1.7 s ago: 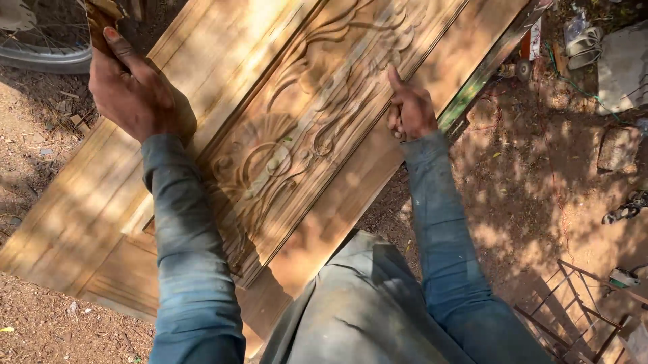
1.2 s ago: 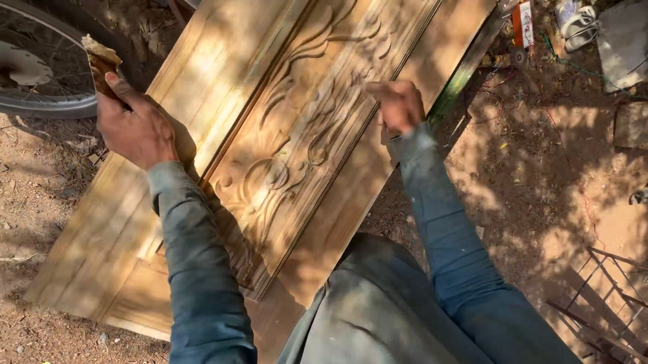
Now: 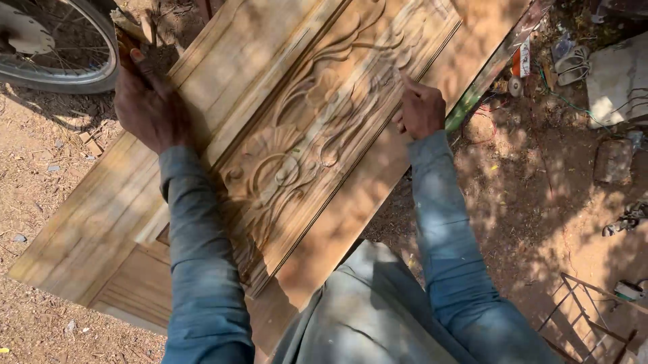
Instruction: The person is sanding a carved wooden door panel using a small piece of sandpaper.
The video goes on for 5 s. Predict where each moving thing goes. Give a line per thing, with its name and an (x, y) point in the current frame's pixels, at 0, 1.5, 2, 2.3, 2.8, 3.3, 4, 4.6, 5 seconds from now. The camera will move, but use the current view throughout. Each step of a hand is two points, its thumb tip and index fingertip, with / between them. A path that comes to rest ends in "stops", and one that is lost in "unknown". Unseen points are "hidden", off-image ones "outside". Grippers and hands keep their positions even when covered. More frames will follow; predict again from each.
orange scraper with wood filler: (127, 32) (133, 36) (135, 33) (134, 36) (135, 35) (129, 39) (137, 36) stops
right hand: (407, 90)/(401, 78) (393, 100)/(390, 87) (390, 104)/(384, 88) (402, 100)/(394, 82) (383, 108)/(386, 92) (400, 90)/(398, 94) (387, 107)/(386, 84) (413, 104)/(402, 84) (401, 96)/(396, 77)

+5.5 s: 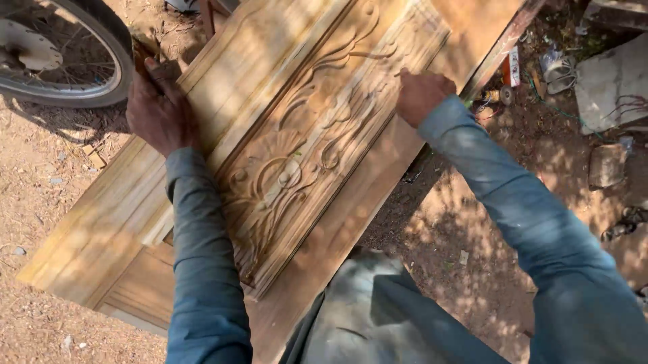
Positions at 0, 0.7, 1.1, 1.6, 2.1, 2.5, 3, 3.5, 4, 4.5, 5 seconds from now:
left hand: (147, 62)/(146, 61) (151, 60)/(154, 65) (148, 60)/(149, 58) (152, 60)/(154, 58) (147, 57)/(148, 60) (149, 58)/(152, 62) (148, 59)/(147, 61) (155, 57)/(154, 60) (155, 58)/(159, 63) (155, 58)/(151, 56) (149, 61)/(163, 77)
right hand: (406, 90)/(405, 80) (385, 107)/(387, 91) (389, 113)/(392, 96) (382, 124)/(388, 91) (411, 92)/(395, 80) (397, 112)/(383, 91) (383, 116)/(390, 88) (380, 117)/(378, 90) (395, 112)/(386, 92) (379, 127)/(377, 107) (387, 116)/(376, 98)

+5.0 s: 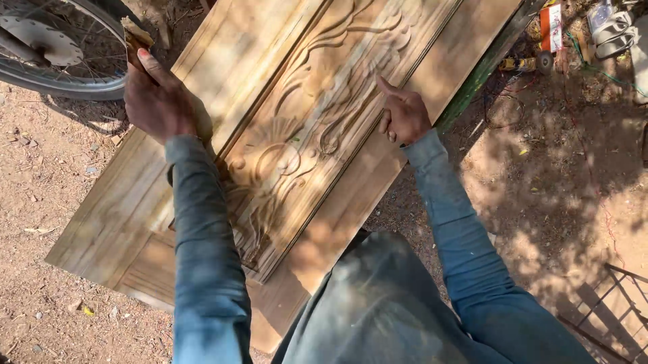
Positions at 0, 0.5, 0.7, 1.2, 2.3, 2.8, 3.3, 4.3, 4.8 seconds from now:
left hand: (139, 55)/(158, 69) (138, 54)/(141, 51) (139, 55)/(143, 55) (140, 55)/(137, 47) (145, 57)/(142, 52) stops
right hand: (389, 97)/(378, 77) (387, 105)/(376, 87) (384, 91)/(375, 98) (381, 105)/(371, 95) (382, 119)/(371, 96) (368, 124)/(363, 108) (369, 127)/(367, 101) (350, 156)/(337, 139) (389, 144)/(383, 131)

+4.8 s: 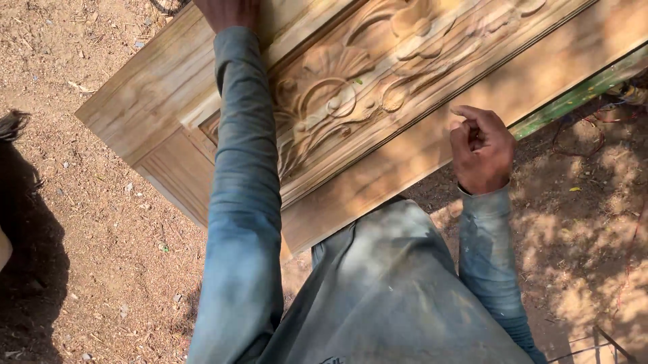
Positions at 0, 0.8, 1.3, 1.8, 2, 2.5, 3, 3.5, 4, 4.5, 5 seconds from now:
orange scraper with wood filler: hidden (277, 171) (287, 233) (207, 291) (216, 289) (211, 290) (218, 290) (221, 284) (218, 281) (225, 282) (227, 281)
right hand: (458, 124)/(458, 107) (414, 162)/(396, 150) (345, 190)/(307, 221) (308, 158)/(276, 173) (291, 151)/(269, 171) (278, 146)/(266, 167) (295, 132)/(273, 167) (317, 124)/(288, 153) (324, 124)/(287, 141) (326, 157)/(270, 164) (325, 148)/(267, 164)

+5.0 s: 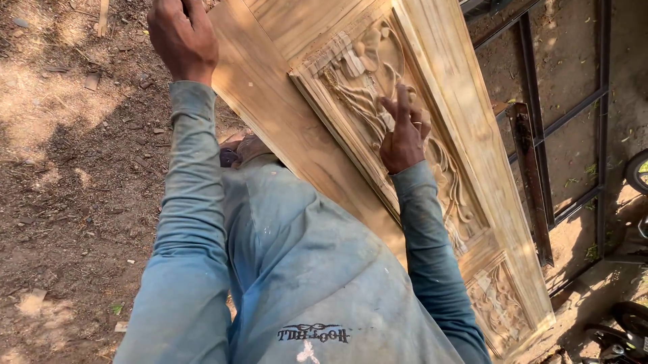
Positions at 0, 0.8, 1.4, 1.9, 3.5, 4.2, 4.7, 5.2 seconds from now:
right hand: (399, 136)/(404, 87) (399, 130)/(411, 81) (391, 127)/(399, 82) (395, 137)/(407, 90) (421, 98)/(392, 73) (422, 108)/(394, 72) (411, 150)/(423, 104) (383, 151)/(411, 110)

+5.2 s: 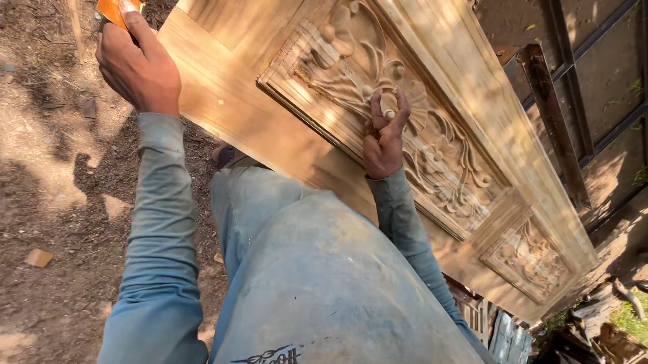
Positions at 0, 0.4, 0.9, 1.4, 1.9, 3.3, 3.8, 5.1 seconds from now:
orange scraper with wood filler: (117, 9) outside outside outside outside outside outside hidden
left hand: (130, 11)/(136, 43) (124, 1)/(139, 25) (125, 1)/(139, 37) outside/(133, 26) (123, 3)/(124, 30) outside/(135, 26) outside/(143, 24) unknown
right hand: (376, 138)/(398, 91) (397, 131)/(413, 89) (387, 118)/(404, 77) (333, 100)/(364, 47) (405, 156)/(438, 129) (421, 157)/(430, 129) (430, 160)/(458, 127) (410, 237)/(455, 224)

